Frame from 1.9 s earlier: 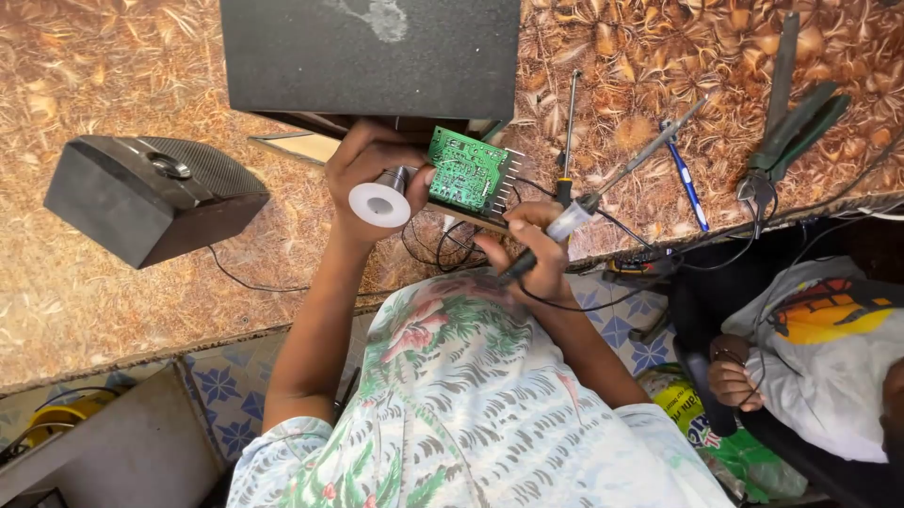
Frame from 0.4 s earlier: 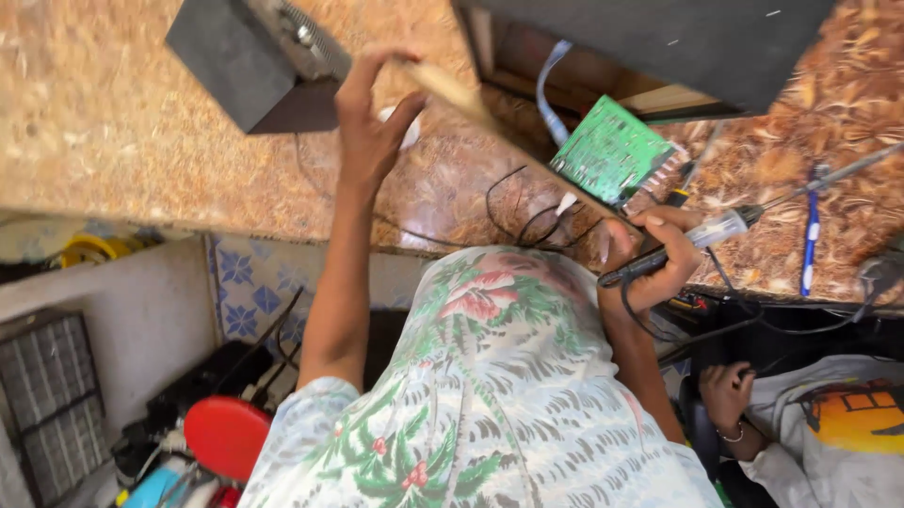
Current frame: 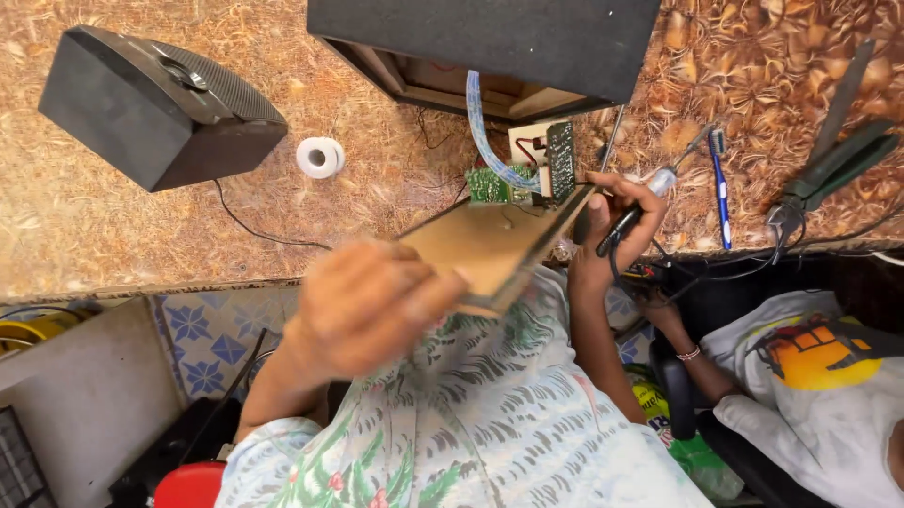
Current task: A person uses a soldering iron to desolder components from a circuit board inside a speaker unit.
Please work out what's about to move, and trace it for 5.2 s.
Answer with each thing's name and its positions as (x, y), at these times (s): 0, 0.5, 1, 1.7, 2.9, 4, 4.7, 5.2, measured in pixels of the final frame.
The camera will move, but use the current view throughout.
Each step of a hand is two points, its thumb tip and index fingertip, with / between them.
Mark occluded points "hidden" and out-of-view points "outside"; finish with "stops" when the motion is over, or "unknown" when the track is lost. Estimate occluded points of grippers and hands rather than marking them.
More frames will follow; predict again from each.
soldering iron: (657, 185) (678, 246) (712, 207) (703, 248) (693, 264) (708, 179) (750, 195) (761, 224)
wooden speaker panel with green circuit board: (494, 237) (516, 253) (571, 256) (539, 279) (530, 232) (529, 226) (538, 226) (529, 229)
left hand: (461, 291)/(454, 277) (568, 370)/(580, 330) (464, 201)/(472, 202) (528, 196)/(543, 179) (569, 181)/(578, 151) (548, 169)/(556, 149) (565, 174)/(573, 156) (565, 165)/(573, 165)
right hand: (602, 199)/(624, 191) (599, 353)/(637, 286) (708, 310)/(713, 263) (634, 351)/(678, 305) (583, 264)/(620, 269) (631, 183)/(658, 171) (656, 191)/(698, 172) (789, 244)/(787, 232)

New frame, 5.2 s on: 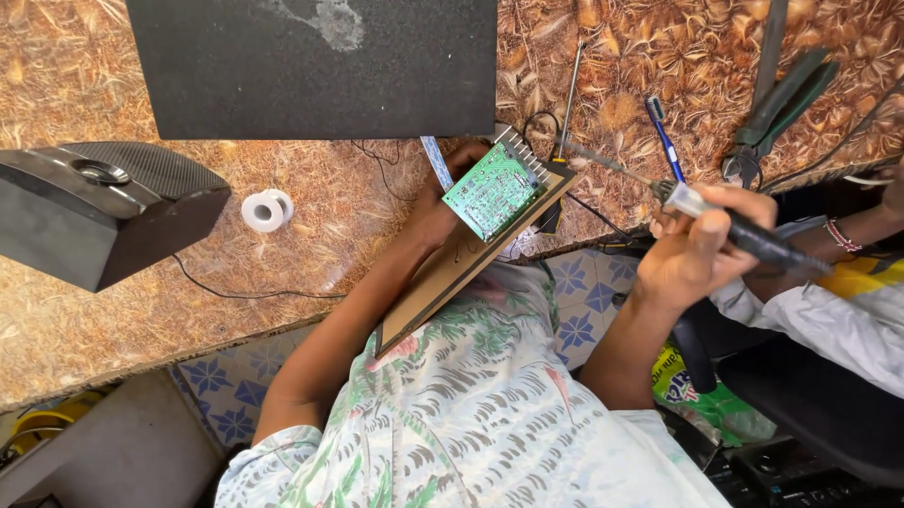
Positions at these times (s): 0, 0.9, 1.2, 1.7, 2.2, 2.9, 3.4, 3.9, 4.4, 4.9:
soldering iron: (688, 200) (655, 171) (659, 176) (660, 176) (662, 178) (659, 180) (662, 183) stops
left hand: (495, 174)/(503, 171) (493, 176)/(504, 162) (493, 177)/(503, 163) (494, 179)/(504, 166) (492, 179)/(502, 167) (494, 179)/(501, 167) (495, 172)/(501, 174) (495, 177)/(502, 172) (492, 175)/(499, 175) (486, 182)/(487, 154)
right hand: (715, 219)/(717, 203) (697, 158)/(676, 164) (697, 162)/(680, 168) (700, 162)/(682, 168) (701, 162)/(684, 169) (696, 163)/(683, 171) (696, 171)/(688, 182) stops

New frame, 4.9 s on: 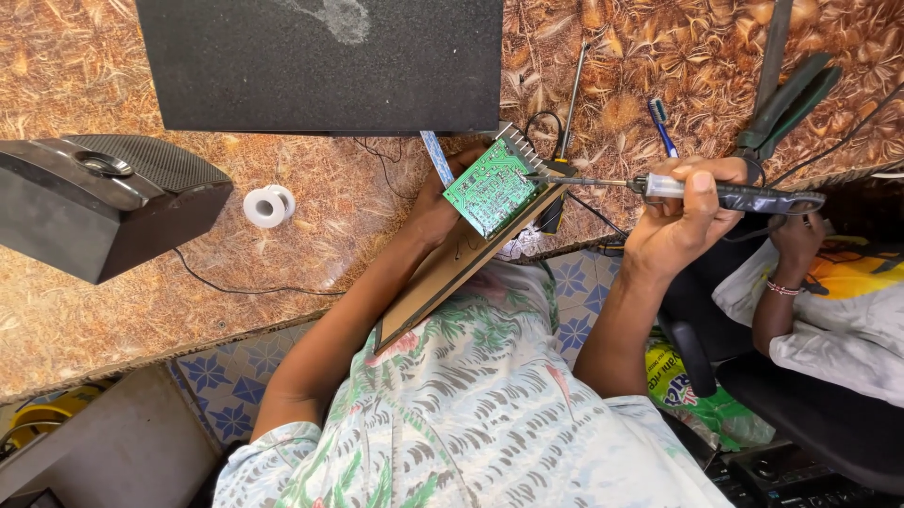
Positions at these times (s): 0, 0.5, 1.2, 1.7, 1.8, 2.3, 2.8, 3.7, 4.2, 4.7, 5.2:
soldering iron: (664, 186) (665, 189) (664, 189) (663, 188) (664, 188) (654, 194) (651, 202) (640, 224) (637, 222) (635, 225) (568, 271)
right hand: (699, 177)/(691, 186) (699, 180)/(695, 188) (700, 181)/(694, 189) (700, 180)/(694, 188) (700, 181)/(693, 186) (689, 187)/(682, 190) (685, 205)/(682, 197) (660, 240)/(665, 224) (656, 248)/(655, 230) (654, 246)/(653, 228) (561, 301)/(564, 281)

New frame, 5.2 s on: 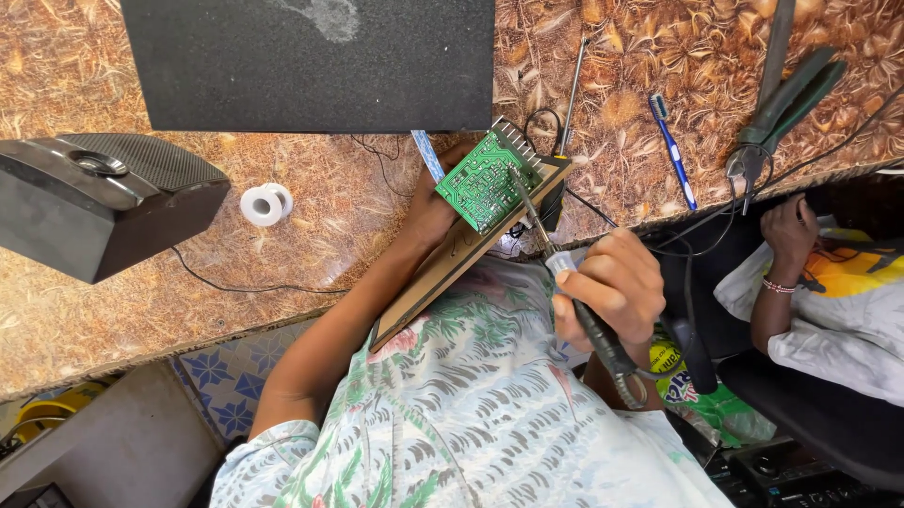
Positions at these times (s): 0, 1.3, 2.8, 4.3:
soldering iron: (564, 270) (561, 272) (644, 205) (654, 159)
right hand: (556, 301)/(559, 280) (555, 301)/(553, 284) (680, 205)/(679, 207) (693, 141)/(669, 152)

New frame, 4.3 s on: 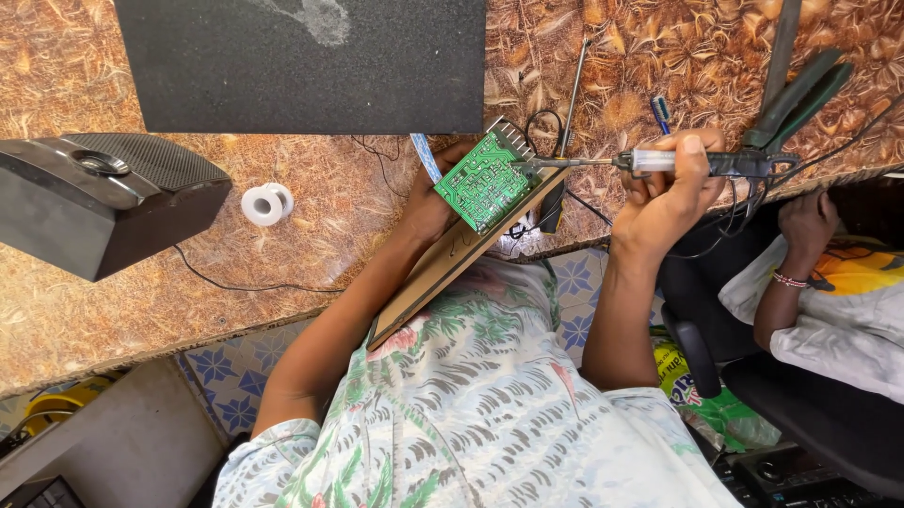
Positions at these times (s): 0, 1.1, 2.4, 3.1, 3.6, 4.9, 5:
soldering iron: (654, 161) (659, 184) (653, 194) (768, 136) (724, 126) (723, 247) (733, 236)
left hand: (475, 171)/(488, 154) (490, 167)/(497, 165) (489, 163)/(494, 169) (482, 168)/(483, 170) (485, 167)/(494, 160) (501, 159)/(509, 153) (500, 158)/(508, 151)
right hand: (692, 143)/(669, 154) (698, 172)/(683, 187) (692, 186)/(680, 195) (794, 151)/(776, 131) (742, 132)/(738, 122) (749, 256)/(738, 245) (765, 247)/(750, 235)

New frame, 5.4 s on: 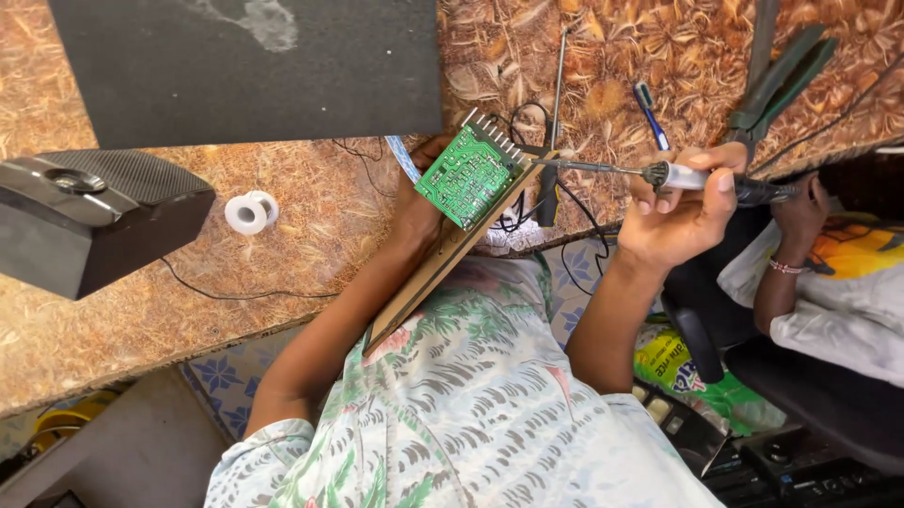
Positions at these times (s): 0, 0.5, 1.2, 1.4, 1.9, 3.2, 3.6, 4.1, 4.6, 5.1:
soldering iron: (681, 176) (668, 166) (640, 154) (637, 150) (640, 155) (636, 159) (635, 159) (641, 157) stops
left hand: (466, 155)/(471, 144) (459, 177)/(461, 151) (460, 169)/(476, 160) stops
right hand: (720, 171)/(698, 172) (706, 159)/(686, 161) (681, 133)/(669, 152) (679, 126)/(665, 146) (680, 132)/(673, 148) (674, 135)/(668, 152) (672, 134)/(666, 152) (682, 132)/(674, 151) stops

